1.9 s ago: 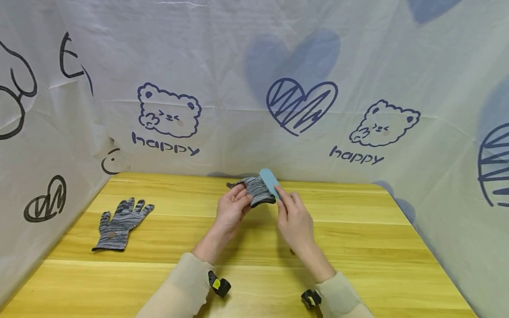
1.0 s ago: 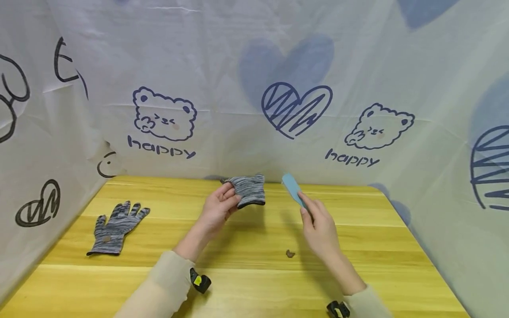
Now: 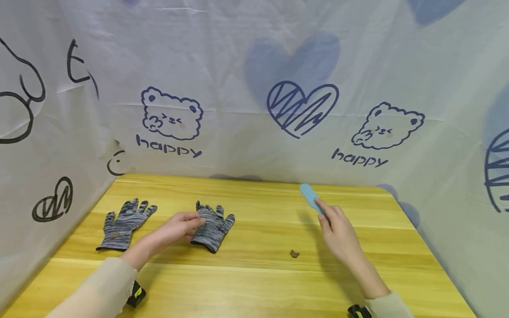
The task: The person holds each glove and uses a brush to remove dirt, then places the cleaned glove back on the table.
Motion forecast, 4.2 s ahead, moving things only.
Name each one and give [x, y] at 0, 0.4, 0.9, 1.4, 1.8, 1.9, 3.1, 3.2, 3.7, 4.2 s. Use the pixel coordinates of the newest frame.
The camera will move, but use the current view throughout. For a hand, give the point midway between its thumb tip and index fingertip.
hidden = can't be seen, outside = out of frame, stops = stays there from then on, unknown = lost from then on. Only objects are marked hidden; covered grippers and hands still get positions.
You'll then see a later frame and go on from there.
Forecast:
light blue brush: [313, 201] [306, 200] [303, 202] [303, 204] [302, 204] [302, 204] [331, 194] stops
left hand: [205, 218] [198, 226] [197, 218] [206, 229] [207, 232] [207, 231] [137, 195] [132, 197] [128, 214] [124, 223]
right hand: [313, 203] [307, 204] [304, 206] [303, 206] [303, 207] [303, 206] [327, 197] stops

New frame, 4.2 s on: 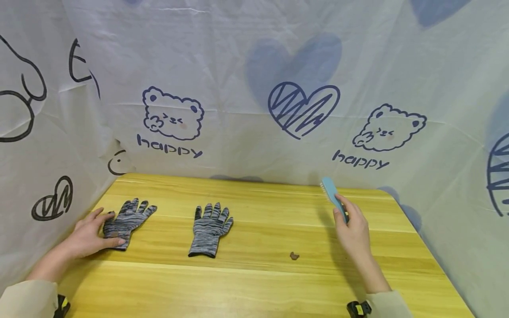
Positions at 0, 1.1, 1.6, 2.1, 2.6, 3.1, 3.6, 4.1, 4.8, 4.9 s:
grey striped knit glove: [125, 225] [130, 224] [133, 222] [134, 223] [137, 222] [145, 209] [167, 190] [198, 180] [245, 191] [248, 193]
light blue brush: [334, 197] [333, 197] [334, 197] [334, 197] [333, 197] [333, 196] [331, 196] [320, 192] [290, 194] [285, 195]
small brown dirt clump: hidden hidden hidden [122, 228] [126, 224] [138, 207] [161, 189] [195, 179] [243, 188] [245, 191]
left hand: [124, 223] [132, 221] [123, 216] [123, 222] [126, 218] [140, 202] [162, 185] [193, 177] [238, 189] [241, 191]
right hand: [330, 199] [329, 200] [330, 200] [329, 199] [330, 200] [330, 199] [327, 199] [316, 196] [290, 200] [286, 202]

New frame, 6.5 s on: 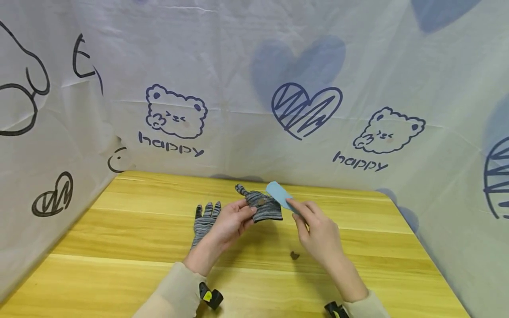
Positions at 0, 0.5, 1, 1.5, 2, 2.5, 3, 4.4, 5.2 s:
light blue brush: [284, 199] [275, 205] [277, 205] [286, 196] [273, 208] [282, 202] [273, 208] [274, 211] [279, 207]
right hand: [287, 204] [280, 210] [281, 210] [287, 204] [278, 212] [285, 206] [278, 212] [277, 214] [281, 211]

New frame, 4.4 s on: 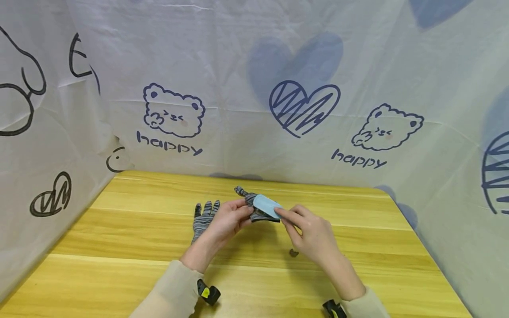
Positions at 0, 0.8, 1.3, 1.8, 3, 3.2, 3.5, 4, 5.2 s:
grey striped knit glove: [259, 209] [260, 207] [259, 209] [261, 206] [261, 207] [262, 206] [261, 206] [264, 208] [268, 216]
light blue brush: [272, 209] [277, 205] [274, 209] [282, 200] [276, 205] [279, 202] [293, 196] [295, 191] [275, 205]
left hand: [254, 205] [253, 205] [254, 205] [252, 206] [253, 204] [253, 204] [252, 207] [254, 208] [263, 214]
right hand: [276, 213] [280, 209] [276, 212] [284, 205] [279, 208] [282, 206] [293, 200] [288, 205] [269, 222]

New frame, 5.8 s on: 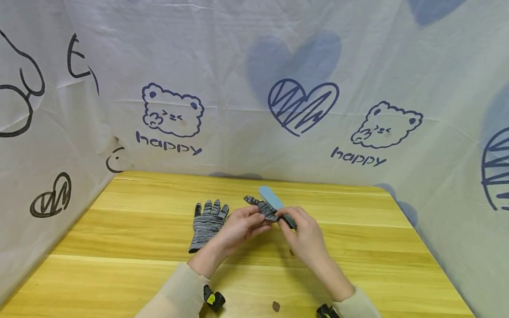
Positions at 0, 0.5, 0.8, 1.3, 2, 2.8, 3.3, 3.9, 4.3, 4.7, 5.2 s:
grey striped knit glove: [268, 211] [270, 207] [275, 203] [275, 200] [274, 204] [267, 205] [261, 203] [253, 200] stops
light blue brush: [276, 204] [285, 199] [290, 194] [290, 193] [288, 194] [280, 198] [290, 194] [270, 204] [266, 206] [268, 206] [271, 205]
left hand: [262, 209] [267, 208] [268, 209] [275, 219] [266, 214] [259, 207] [252, 206] [245, 204] [246, 198] stops
right hand: [276, 215] [283, 207] [290, 203] [290, 202] [287, 204] [280, 211] [289, 200] [272, 208] [268, 212] [270, 210] [273, 208]

